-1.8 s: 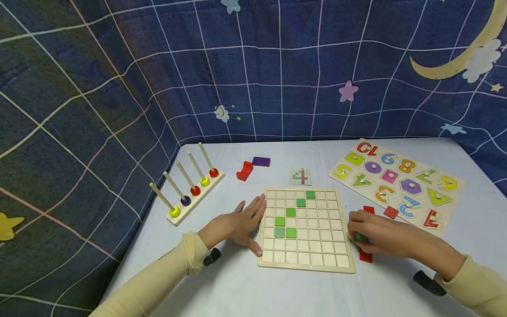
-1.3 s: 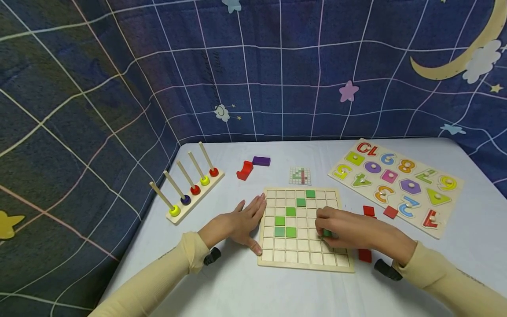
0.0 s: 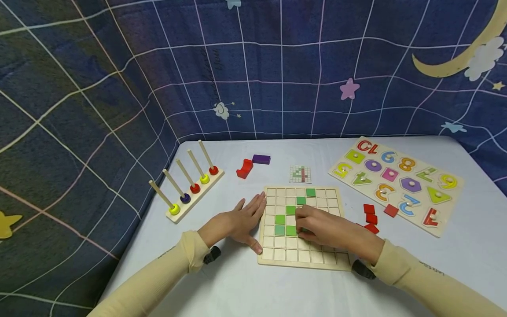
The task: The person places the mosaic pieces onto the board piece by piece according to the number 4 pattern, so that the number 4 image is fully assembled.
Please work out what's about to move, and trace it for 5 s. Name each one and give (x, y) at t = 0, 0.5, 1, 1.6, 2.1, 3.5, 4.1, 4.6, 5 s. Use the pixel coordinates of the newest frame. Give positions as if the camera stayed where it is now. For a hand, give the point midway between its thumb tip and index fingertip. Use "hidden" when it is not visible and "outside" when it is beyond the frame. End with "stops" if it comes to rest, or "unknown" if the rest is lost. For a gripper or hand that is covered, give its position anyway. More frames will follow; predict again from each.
red square mosaic tile: (369, 209) (369, 209) (370, 209) (371, 209) (371, 208) (311, 200) stops
right hand: (295, 236) (303, 231) (340, 219) (360, 213) (361, 213) (305, 205) (304, 204) (309, 203) (331, 208)

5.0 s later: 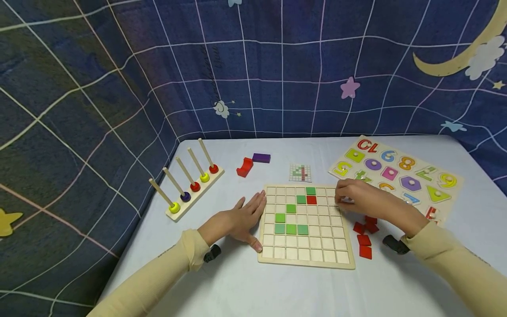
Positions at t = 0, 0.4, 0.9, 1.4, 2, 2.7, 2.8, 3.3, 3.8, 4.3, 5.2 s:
red square mosaic tile: (371, 219) (370, 218) (370, 217) (359, 212) (321, 207) (312, 209) stops
right hand: (331, 207) (359, 220) (360, 220) (350, 216) (315, 211) (307, 213) (307, 213) (308, 214) (320, 213) (357, 225) (363, 232)

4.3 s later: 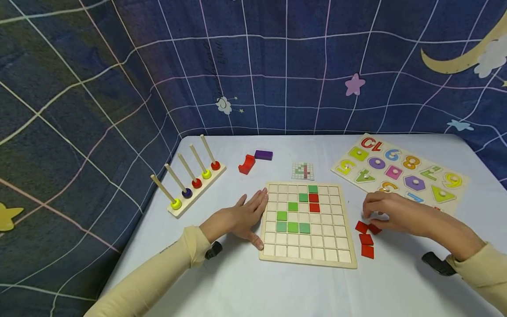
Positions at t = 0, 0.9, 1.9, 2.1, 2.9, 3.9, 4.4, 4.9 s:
red square mosaic tile: (375, 228) (372, 226) (320, 215) (316, 218) stops
red square mosaic tile: (362, 227) (362, 227) hidden hidden hidden (361, 228) (360, 228) (346, 225)
right hand: (360, 224) (365, 232) (316, 218) (309, 221) (309, 222) (349, 231) (354, 233) (340, 229)

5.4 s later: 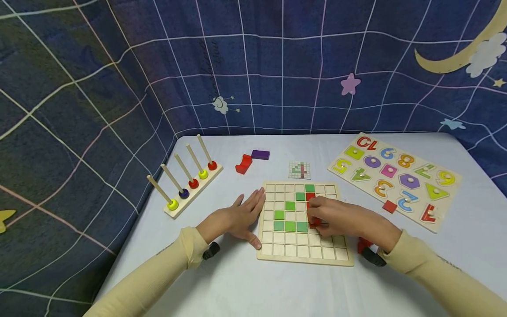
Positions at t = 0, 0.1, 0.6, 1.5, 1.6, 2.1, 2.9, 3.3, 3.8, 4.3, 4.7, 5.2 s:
red square mosaic tile: (363, 239) (363, 239) (363, 239) (363, 239) (363, 239) (363, 239) (365, 240) (359, 237) (337, 239) (315, 238) stops
right hand: (311, 227) (310, 228) (310, 231) (310, 232) (312, 233) (345, 234) (356, 244) (352, 243) (332, 243) (309, 243) stops

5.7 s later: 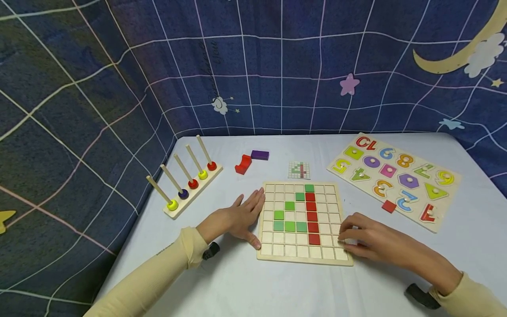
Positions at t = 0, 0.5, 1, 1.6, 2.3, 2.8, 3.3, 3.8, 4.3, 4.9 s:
red square mosaic tile: hidden (365, 250) (362, 247) (326, 244) (315, 251) stops
red square mosaic tile: (389, 206) (389, 206) (389, 206) (389, 206) (389, 206) (389, 206) (389, 206) (389, 206) (389, 207) (379, 207)
right hand: (335, 246) (352, 254) (351, 254) (318, 247) (309, 256) (309, 256) (323, 240) (362, 216) (379, 211) (369, 212)

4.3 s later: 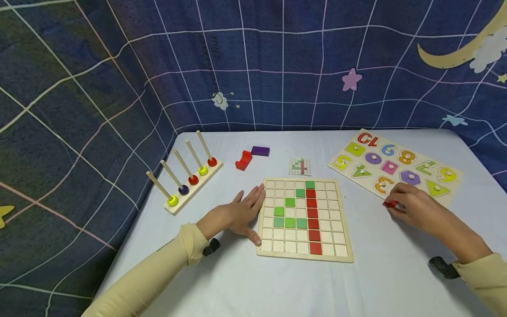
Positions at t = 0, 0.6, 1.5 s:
red square mosaic tile: (390, 204) (379, 205) (326, 223)
right hand: (380, 208) (370, 209) (319, 227)

